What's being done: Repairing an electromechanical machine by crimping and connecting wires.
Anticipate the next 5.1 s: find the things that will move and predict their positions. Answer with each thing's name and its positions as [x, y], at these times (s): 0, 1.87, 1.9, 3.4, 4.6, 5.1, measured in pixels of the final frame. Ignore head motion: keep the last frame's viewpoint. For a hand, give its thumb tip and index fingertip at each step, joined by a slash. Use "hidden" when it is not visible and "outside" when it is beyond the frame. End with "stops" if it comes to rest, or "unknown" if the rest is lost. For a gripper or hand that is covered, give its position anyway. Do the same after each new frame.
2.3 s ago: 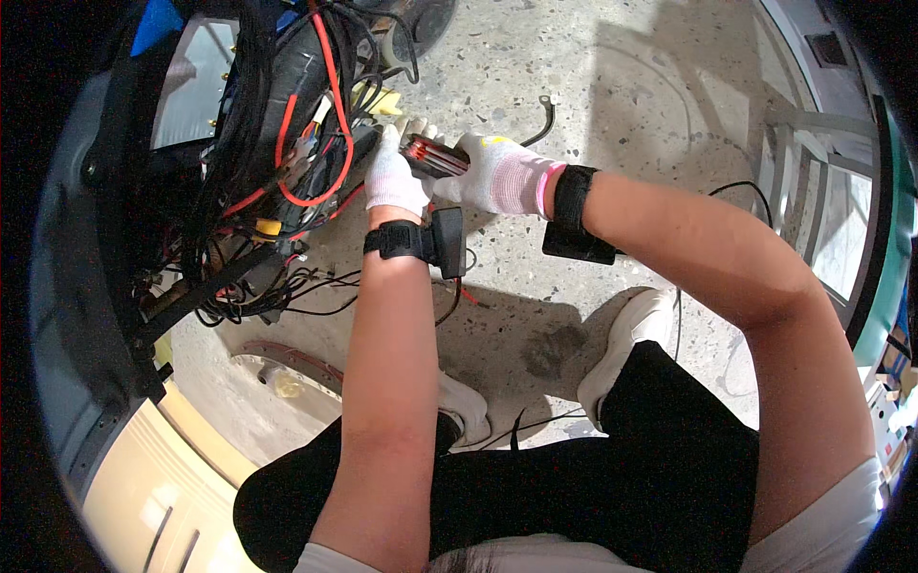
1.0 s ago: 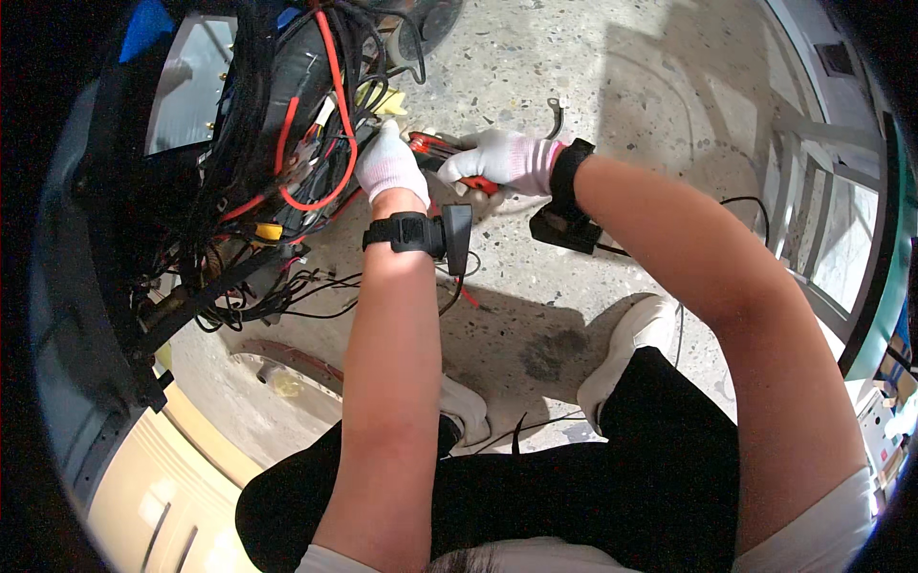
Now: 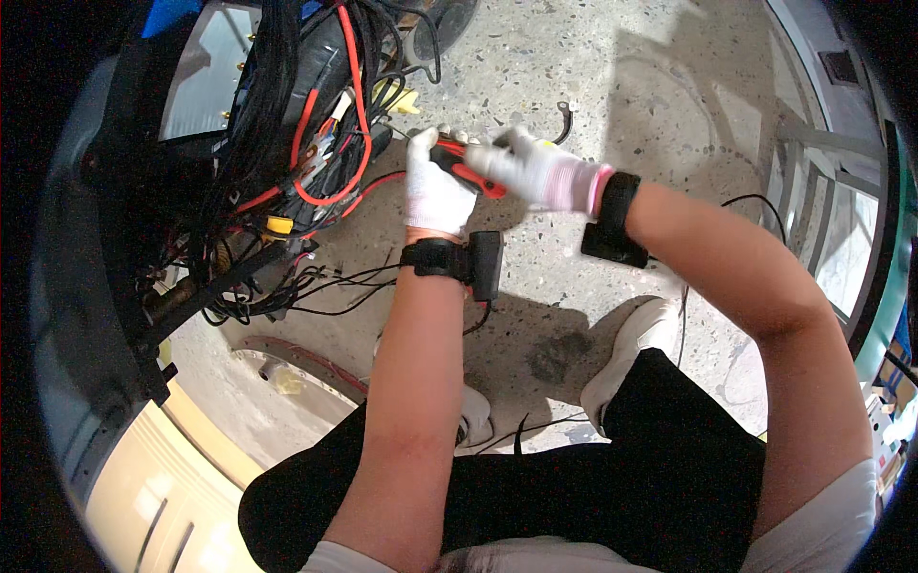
left hand: [427, 130]/[451, 126] [426, 139]/[448, 140] [424, 139]/[448, 137] [458, 147]/[459, 163] [445, 129]/[476, 132] [445, 130]/[468, 135]
right hand: [475, 158]/[491, 155] [468, 179]/[497, 141] [463, 178]/[498, 143] [457, 206]/[493, 188] [467, 179]/[502, 176] [475, 178]/[486, 185]

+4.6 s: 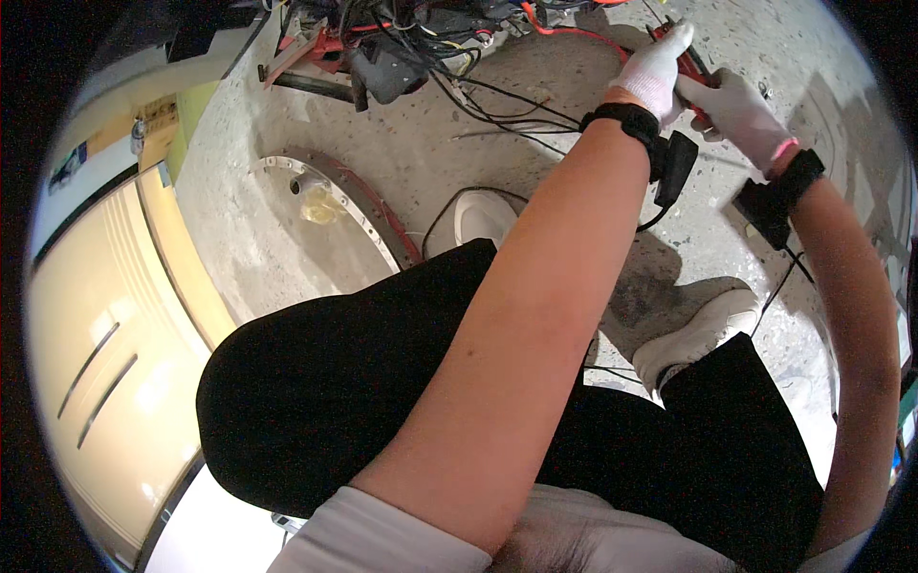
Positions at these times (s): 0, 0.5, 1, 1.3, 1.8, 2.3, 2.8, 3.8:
red and black folding hex key set: [687, 64] [674, 74] [690, 57] [689, 67] [677, 57] [671, 72] [695, 63] [657, 74]
left hand: [683, 29]/[694, 52] [678, 30]/[681, 50] [702, 32]/[691, 47] [671, 21]/[686, 38] [690, 39]/[670, 51] [676, 35]/[676, 58] [691, 29]/[680, 41] [641, 22]/[651, 34]
right hand: [676, 81]/[693, 102] [688, 84]/[675, 99] [691, 84]/[716, 74] [697, 71]/[710, 69] [671, 84]/[695, 88] [665, 93]/[671, 111] [697, 95]/[732, 77] [660, 76]/[656, 107]

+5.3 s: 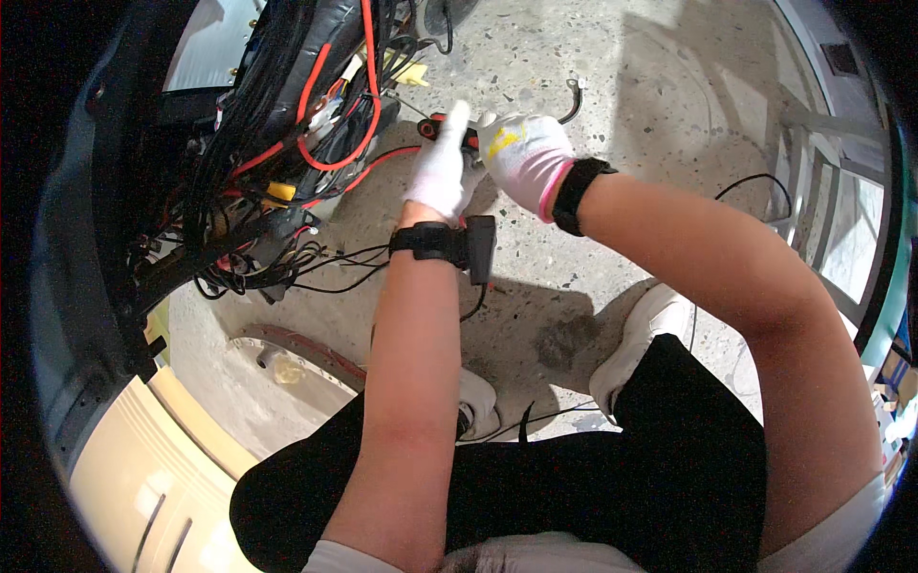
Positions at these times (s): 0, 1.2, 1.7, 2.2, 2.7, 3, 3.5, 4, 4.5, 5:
red and black folding hex key set: [462, 136] [465, 155] [471, 157] [461, 160] [461, 170] [455, 192] [459, 249] [420, 223] [424, 212] [416, 215]
left hand: [450, 108]/[474, 122] [418, 132]/[463, 110] [410, 135]/[455, 111] [423, 130]/[462, 124] [426, 131]/[458, 127] [442, 149]/[460, 154] [420, 216]/[431, 217] [382, 193]/[382, 201] [378, 187]/[374, 196] [368, 189]/[377, 193]
right hand: [481, 164]/[496, 139] [433, 115]/[451, 126] [420, 124]/[442, 124] [422, 106]/[440, 124] [401, 96]/[417, 105] [394, 96]/[400, 95] [426, 149]/[430, 159] [404, 219]/[463, 218] [440, 206]/[442, 202] [414, 213]/[467, 213]

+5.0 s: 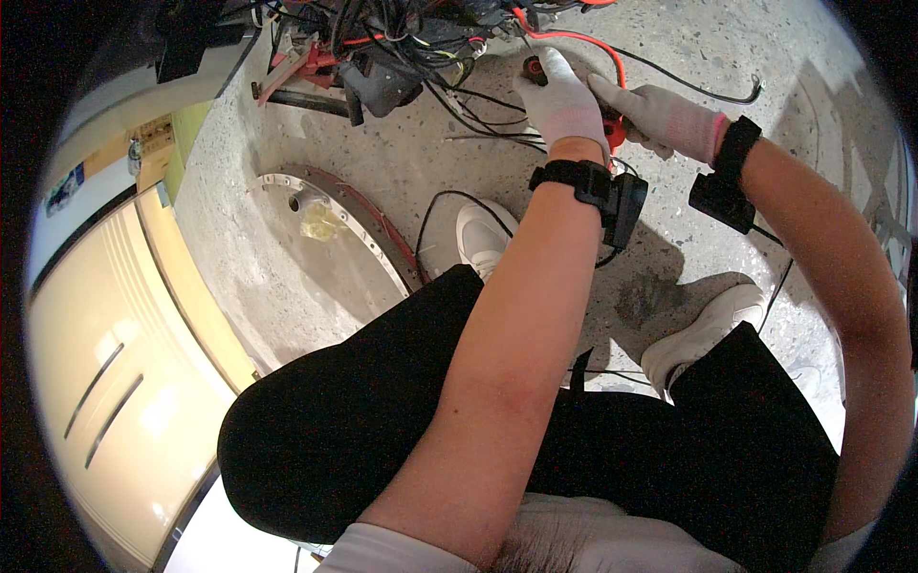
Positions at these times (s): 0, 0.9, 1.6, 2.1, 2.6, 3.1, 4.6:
red and black folding hex key set: [582, 100] [590, 102] [585, 92] [596, 90] [587, 99] [577, 101] [545, 106]
left hand: [546, 49]/[535, 63] [540, 61]/[559, 67] [529, 56]/[551, 58] [542, 47]/[574, 53] [559, 45]/[590, 66] [533, 51]/[581, 56] [527, 112]/[548, 99]
right hand: [594, 94]/[632, 126] [597, 58]/[621, 84] [612, 70]/[634, 91] [623, 65]/[656, 108] [606, 103]/[647, 150] [582, 138]/[628, 155] [564, 146]/[578, 145]

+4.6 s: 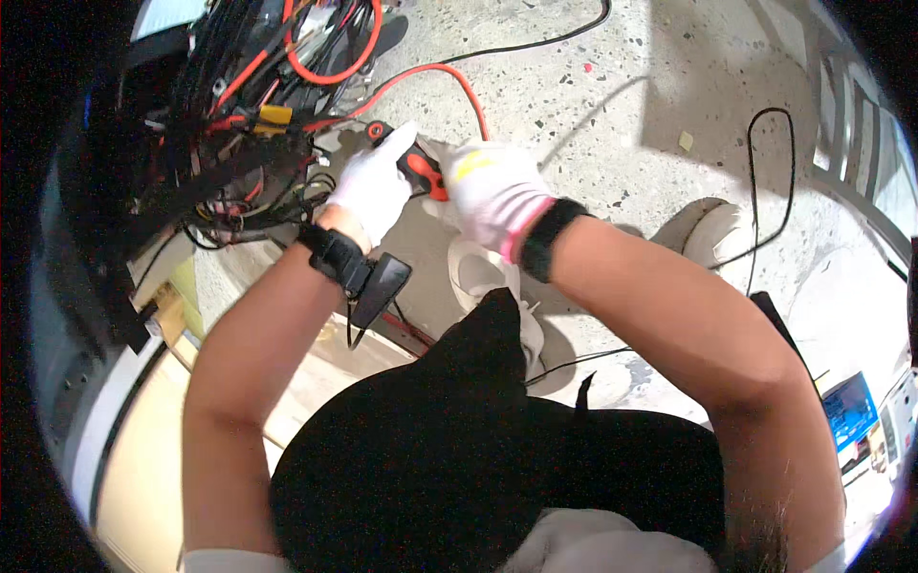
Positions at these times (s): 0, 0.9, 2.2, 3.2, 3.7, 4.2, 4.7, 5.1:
red and black folding hex key set: [410, 160] [430, 143] [423, 156] [413, 163] [421, 148] [423, 159] [419, 166] [419, 150]
left hand: [404, 172]/[420, 145] [385, 129]/[418, 106] [388, 144]/[408, 115] [400, 137]/[417, 128] [388, 130]/[418, 111] [392, 135]/[409, 111] [392, 134]/[412, 115] [393, 124]/[422, 115]
right hand: [435, 193]/[456, 178] [428, 174]/[446, 165] [437, 185]/[469, 169] [440, 200]/[466, 161] [440, 177]/[469, 159] [430, 174]/[443, 180] [434, 170]/[461, 168] [430, 185]/[466, 157]

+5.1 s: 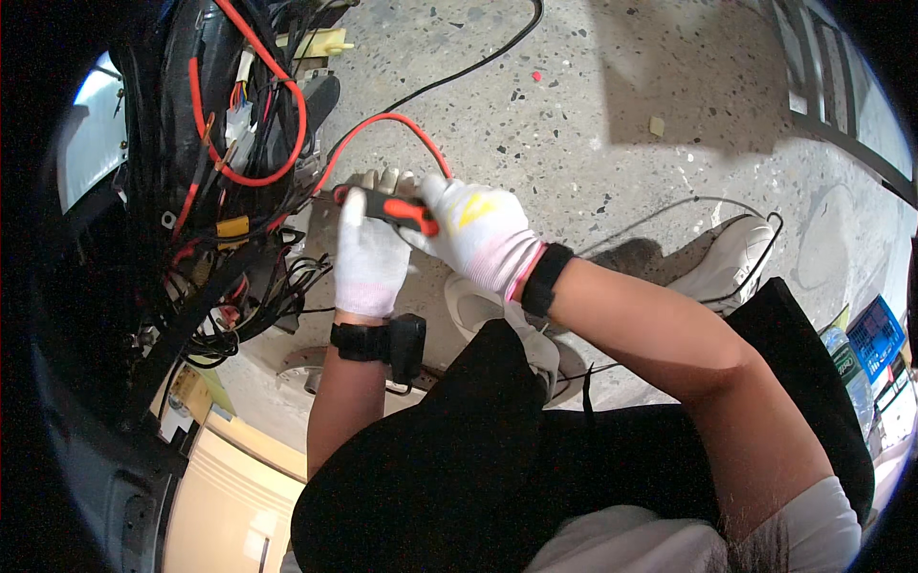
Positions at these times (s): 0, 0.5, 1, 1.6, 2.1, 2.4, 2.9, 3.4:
left hand: [355, 191]/[381, 172] [348, 203]/[373, 167] [364, 198]/[381, 183] [361, 190]/[373, 168] [361, 191]/[371, 184] [360, 193]/[374, 186] [363, 188]/[375, 184] [350, 192]/[360, 174]
right hand: [408, 242]/[437, 203] [405, 231]/[424, 233] [410, 206]/[442, 231] [424, 190]/[436, 233] [411, 237]/[444, 200] [408, 239]/[445, 210] [412, 239]/[444, 214] [412, 239]/[434, 232]

